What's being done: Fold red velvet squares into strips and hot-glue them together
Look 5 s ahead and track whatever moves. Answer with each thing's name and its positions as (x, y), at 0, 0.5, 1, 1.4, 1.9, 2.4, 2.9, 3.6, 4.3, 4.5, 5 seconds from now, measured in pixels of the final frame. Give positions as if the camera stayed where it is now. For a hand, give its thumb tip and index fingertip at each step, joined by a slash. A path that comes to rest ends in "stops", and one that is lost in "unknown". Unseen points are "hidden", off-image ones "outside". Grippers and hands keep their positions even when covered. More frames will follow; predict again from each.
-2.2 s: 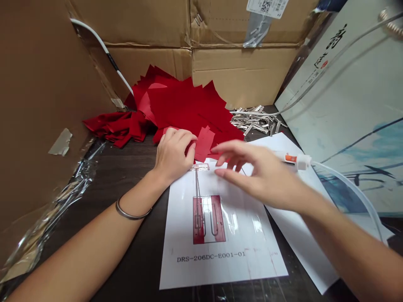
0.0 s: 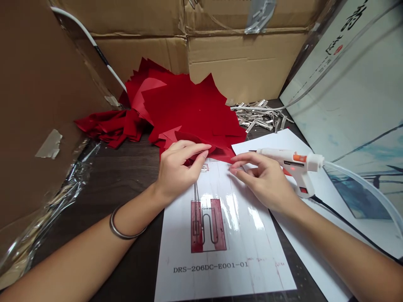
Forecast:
red velvet square: (203, 146) (216, 158) (214, 157) (216, 163) (219, 162) (214, 159) (218, 169) (219, 172) stops
left hand: (206, 152)/(212, 147) (237, 194)/(215, 191) (189, 146)/(192, 127) (212, 159)/(215, 149) (212, 157)/(213, 151) (210, 159)/(191, 177) (209, 164)/(199, 179) (206, 170)/(195, 179) (210, 173)/(197, 183) (216, 170)/(202, 183) (206, 164)/(208, 163)
right hand: (232, 171)/(232, 164) (241, 171)/(227, 148) (236, 181)/(218, 161) (231, 168)/(224, 156) (235, 166)/(228, 171) (233, 170)/(241, 149) (224, 198)/(217, 185) (252, 238)/(242, 195) (250, 208)/(243, 181) (231, 194)/(223, 174) (225, 201)/(222, 188)

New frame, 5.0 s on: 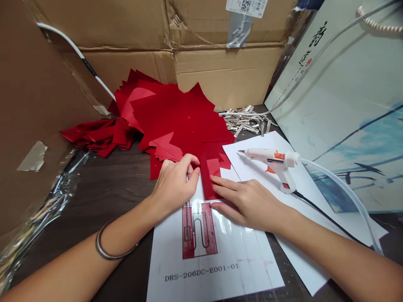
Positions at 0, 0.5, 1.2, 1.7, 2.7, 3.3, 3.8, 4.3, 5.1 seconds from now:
left hand: (196, 170)/(199, 169) (199, 165)/(192, 180) (204, 172)/(192, 182) (209, 178)/(212, 177) (214, 189)/(217, 177) stops
right hand: (215, 205)/(213, 193) (220, 196)/(215, 185) (218, 200)/(208, 190) (218, 202)/(214, 197) (227, 206)/(221, 199) (228, 195)/(220, 186) (231, 196)/(222, 188) (236, 193)/(230, 194) (230, 197)/(215, 185)

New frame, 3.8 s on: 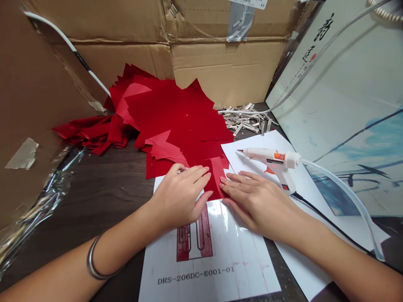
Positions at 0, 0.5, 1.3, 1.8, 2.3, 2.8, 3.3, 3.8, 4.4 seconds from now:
right hand: (228, 198)/(219, 189) (233, 195)/(227, 195) (227, 198)/(212, 186) (231, 191)/(218, 181) (228, 191)/(217, 182) (240, 184)/(229, 179) (229, 190)/(219, 181) (228, 190)/(219, 181) (224, 201)/(216, 198)

